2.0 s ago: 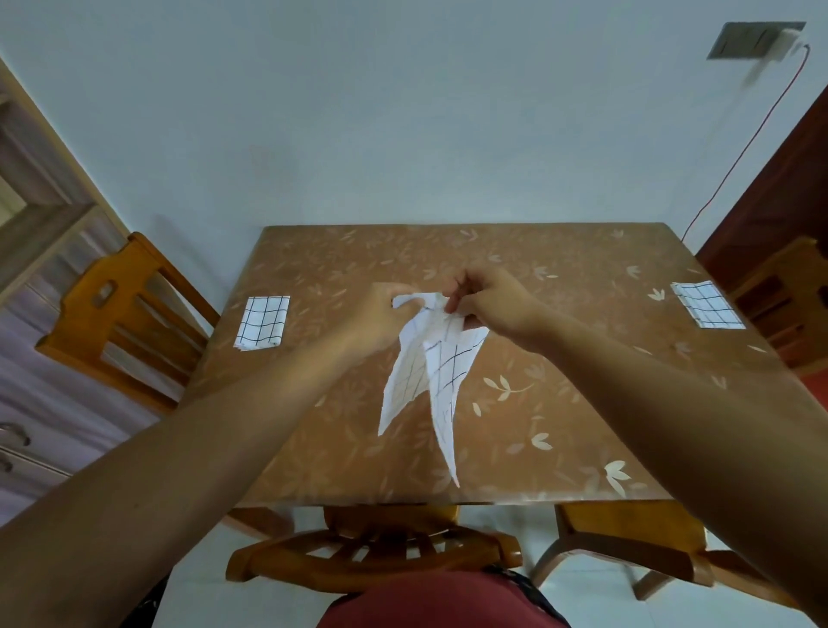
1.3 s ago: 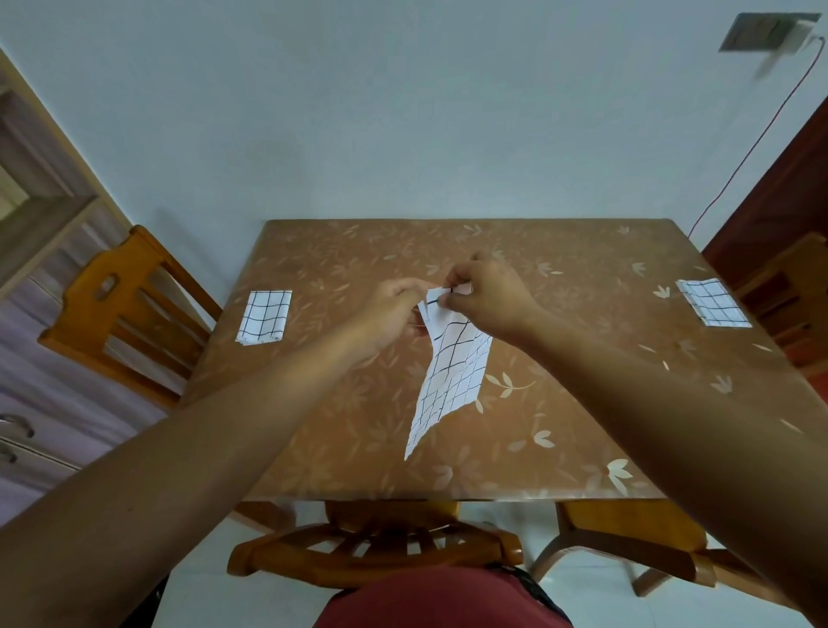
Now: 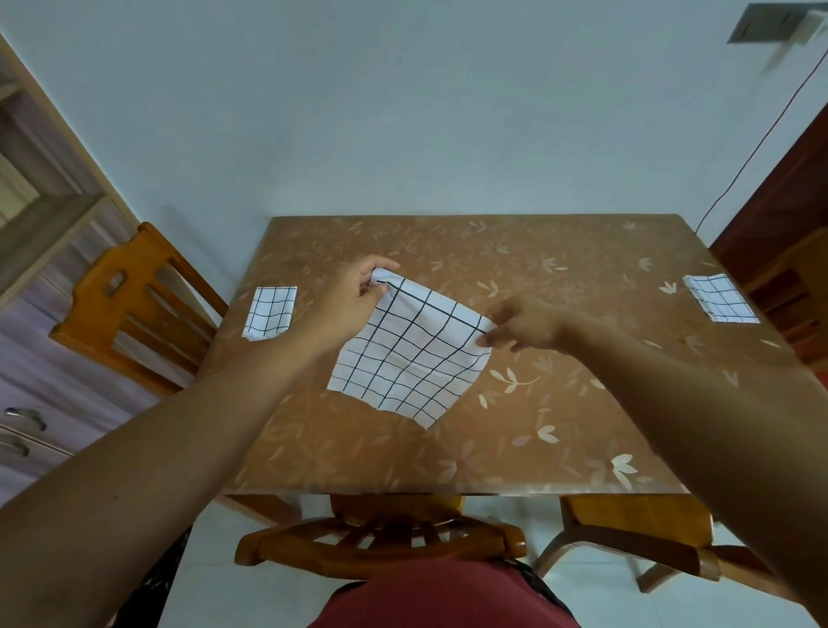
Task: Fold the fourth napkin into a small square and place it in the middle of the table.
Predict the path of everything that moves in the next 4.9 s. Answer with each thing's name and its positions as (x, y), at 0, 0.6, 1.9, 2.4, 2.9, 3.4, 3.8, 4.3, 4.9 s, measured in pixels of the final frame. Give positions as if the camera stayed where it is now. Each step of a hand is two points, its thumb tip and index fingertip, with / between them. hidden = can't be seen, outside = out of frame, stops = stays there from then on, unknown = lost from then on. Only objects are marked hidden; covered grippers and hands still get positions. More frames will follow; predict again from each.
white grid-pattern napkin: (411, 350) (418, 354) (421, 353) (421, 343) (423, 345) (428, 341) (433, 339) (457, 338) (490, 348)
left hand: (384, 287)/(400, 269) (390, 285)/(405, 268) (393, 299)/(411, 282) (373, 288)/(388, 272) (376, 279)/(390, 266) (378, 283)/(388, 266) (385, 268)/(393, 250) (419, 282)/(431, 259) (419, 306)/(421, 291)
right hand: (478, 343)/(481, 341) (505, 353)/(494, 357) (518, 326)/(514, 328) (515, 314)/(505, 308) (520, 310)/(509, 311) (490, 285)/(508, 292) (522, 297)/(513, 296) (548, 318)/(542, 315) (538, 291)/(553, 305)

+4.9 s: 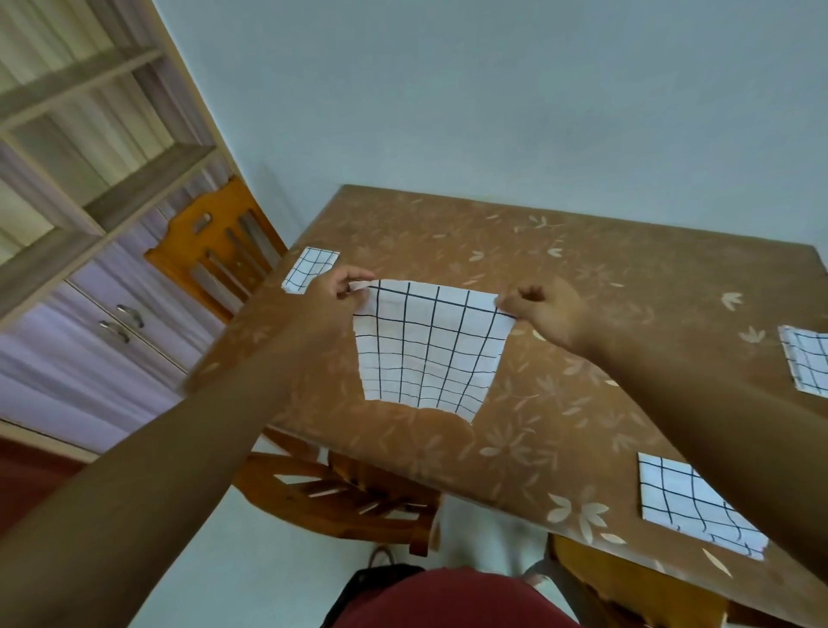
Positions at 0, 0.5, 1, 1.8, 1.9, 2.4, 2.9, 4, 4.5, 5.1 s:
white grid-pattern napkin: (428, 347) (447, 342) (434, 334) (406, 333) (394, 338) (397, 337) (427, 340) (450, 359) (375, 342) (381, 323)
left hand: (363, 290)/(373, 276) (371, 294)/(380, 288) (348, 291)/(360, 282) (321, 270)/(336, 262) (319, 270)/(335, 259) (314, 274)/(322, 264) (326, 278)/(338, 263) (429, 287)/(427, 282) (326, 251)/(332, 254) (247, 252)/(256, 257)
right hand: (499, 300)/(513, 320) (518, 282)/(520, 264) (498, 262)/(502, 252) (475, 276)/(482, 263) (473, 298)/(478, 291) (479, 295)/(467, 286) (507, 296)/(499, 239) (439, 298)/(446, 280) (469, 330)/(473, 346) (503, 265)/(507, 287)

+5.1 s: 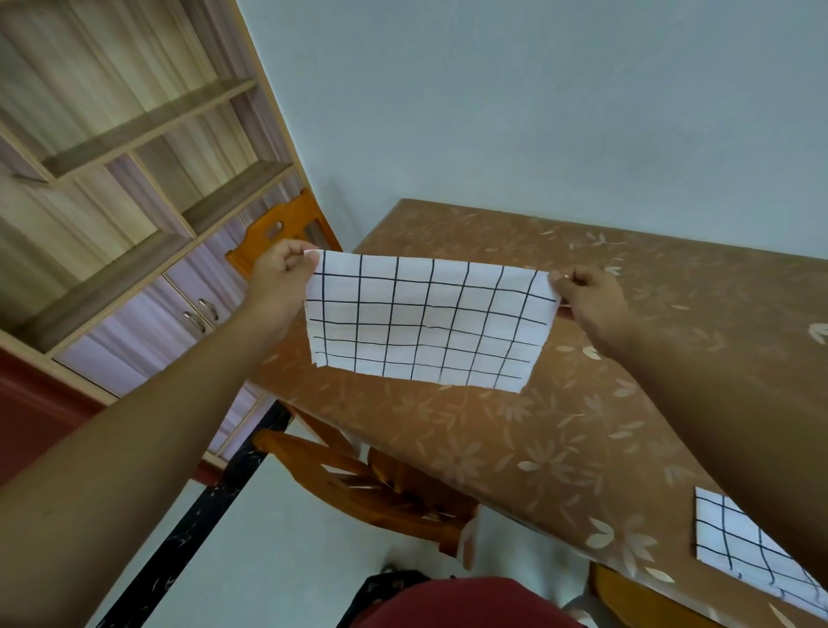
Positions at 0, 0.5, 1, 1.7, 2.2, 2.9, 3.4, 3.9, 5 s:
white grid-pattern napkin: (427, 321) (443, 345) (403, 343) (375, 343) (385, 343) (397, 349) (380, 344) (376, 320) (394, 301)
left hand: (313, 249)/(320, 253) (351, 269)/(358, 270) (394, 293)/(408, 287) (389, 309)/(403, 302) (377, 308)/(404, 279) (386, 317)/(399, 303) (384, 303)/(377, 305) (365, 258)/(361, 275) (368, 278)/(377, 277)
right hand: (550, 273)/(553, 296) (541, 274)/(548, 293) (433, 314)/(417, 301) (395, 306)/(393, 307) (418, 329)/(419, 312) (419, 319)/(424, 322) (401, 289)/(408, 313) (437, 331)/(440, 346) (420, 307)/(423, 294)

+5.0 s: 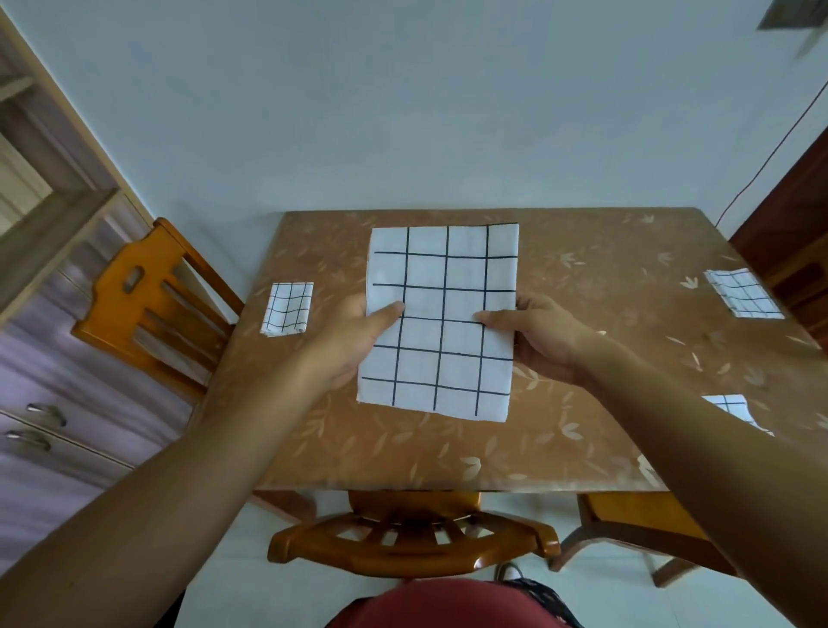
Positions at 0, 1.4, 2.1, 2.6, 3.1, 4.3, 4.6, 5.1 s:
white grid-pattern napkin: (441, 321) (441, 327) (451, 300) (443, 302) (437, 335) (418, 426) stops
left hand: (403, 303)/(412, 300) (409, 276)/(409, 263) (412, 297)/(415, 302) (380, 306)/(368, 291) (394, 353)/(396, 322) (388, 448)/(380, 405) (396, 431)/(389, 404) (411, 435)/(400, 404)
right hand: (479, 320)/(466, 305) (454, 294)/(444, 308) (493, 266)/(475, 269) (500, 304)/(509, 278) (489, 356)/(475, 322) (456, 444)/(445, 406) (443, 434)/(444, 412) (422, 438)/(426, 408)

